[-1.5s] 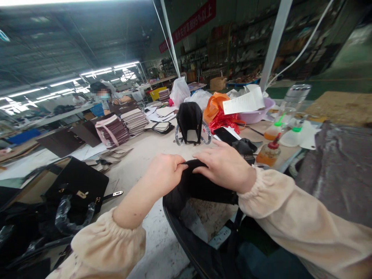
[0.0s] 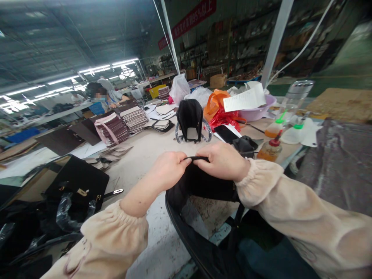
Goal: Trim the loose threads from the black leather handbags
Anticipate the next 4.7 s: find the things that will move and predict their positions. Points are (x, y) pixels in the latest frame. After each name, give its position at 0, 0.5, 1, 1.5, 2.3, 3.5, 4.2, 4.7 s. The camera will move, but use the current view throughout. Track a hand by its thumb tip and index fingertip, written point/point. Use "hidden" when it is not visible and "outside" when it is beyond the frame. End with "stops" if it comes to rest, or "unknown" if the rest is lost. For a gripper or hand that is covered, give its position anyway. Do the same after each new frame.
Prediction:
black leather handbag: (205, 215) (206, 219) (209, 223) (206, 225) (212, 225) (211, 220) (204, 214) (200, 215)
left hand: (190, 160)/(185, 171) (190, 162)/(190, 165) (193, 162)/(189, 167) (192, 164)/(189, 168) (189, 159)/(189, 159) (190, 160)/(189, 162) (186, 161)/(188, 164) (184, 162)/(185, 163)
right hand: (196, 160)/(202, 163) (194, 160)/(202, 163) (195, 159)/(199, 165) (197, 159)/(196, 163) (219, 167)/(218, 162) (219, 168)/(221, 166) (199, 159)/(198, 162) (196, 159)/(193, 163)

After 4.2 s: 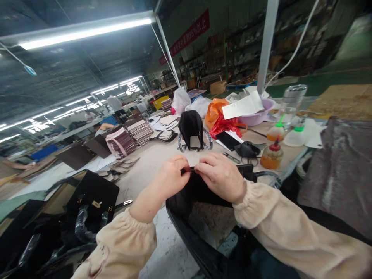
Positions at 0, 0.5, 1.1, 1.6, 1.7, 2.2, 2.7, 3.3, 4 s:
right hand: (199, 169)/(198, 172) (196, 169)/(194, 173) (195, 172)/(193, 172) (193, 178)/(189, 182) (192, 193)/(192, 198) (198, 173)/(195, 165) (199, 172)/(196, 170) (195, 173)/(191, 173) (194, 173)/(192, 177)

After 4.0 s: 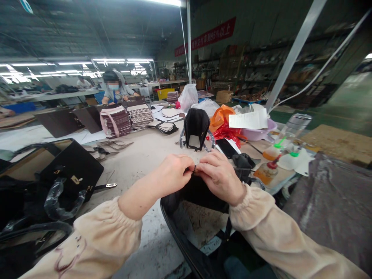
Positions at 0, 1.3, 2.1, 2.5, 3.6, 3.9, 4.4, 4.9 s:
black leather handbag: (196, 220) (198, 220) (198, 223) (202, 224) (198, 224) (199, 226) (199, 222) (204, 214)
left hand: (187, 171)/(192, 174) (192, 171)/(197, 168) (193, 168)/(194, 172) (191, 156)/(197, 160) (181, 180)/(188, 171) (180, 180)/(185, 173) (180, 179)/(185, 169) (179, 184)/(181, 172)
right hand: (199, 170)/(196, 174) (200, 169)/(198, 164) (199, 171)/(196, 165) (215, 173)/(213, 164) (187, 164)/(192, 168) (181, 166)/(185, 171) (213, 166)/(203, 156) (191, 193)/(181, 169)

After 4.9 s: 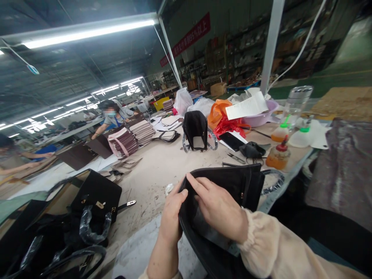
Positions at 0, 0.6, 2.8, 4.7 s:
black leather handbag: (218, 213) (217, 216) (221, 208) (251, 208)
left hand: (188, 189)/(188, 177) (166, 190)/(187, 184) unknown
right hand: (202, 195)/(187, 174) (201, 207)/(185, 195) (277, 246)/(283, 262) (267, 165)/(252, 159)

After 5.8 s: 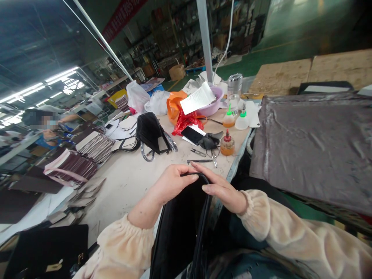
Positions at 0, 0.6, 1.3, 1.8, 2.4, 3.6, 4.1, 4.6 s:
left hand: (198, 177)/(201, 177) (203, 176)/(208, 176) (207, 176)/(209, 178) (210, 178)/(212, 176) (203, 178)/(207, 175) (196, 178)/(197, 175) (201, 180)/(204, 175) (207, 177)/(211, 178)
right hand: (204, 188)/(194, 165) (206, 187)/(197, 162) (209, 188)/(200, 159) stops

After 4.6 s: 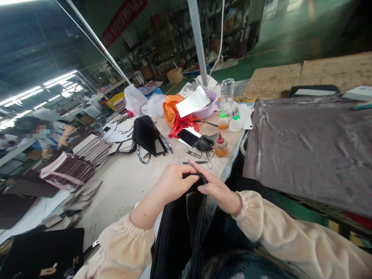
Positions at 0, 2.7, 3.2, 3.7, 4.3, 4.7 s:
black leather handbag: (178, 228) (173, 233) (173, 231) (181, 228) (150, 227) (153, 235)
left hand: (197, 177)/(202, 178) (190, 174)/(191, 178) (112, 231)/(139, 218) outside outside outside
right hand: (201, 189)/(190, 162) (215, 197)/(217, 196) (219, 248)/(222, 250) outside (202, 247)/(204, 250) (205, 259)/(207, 261)

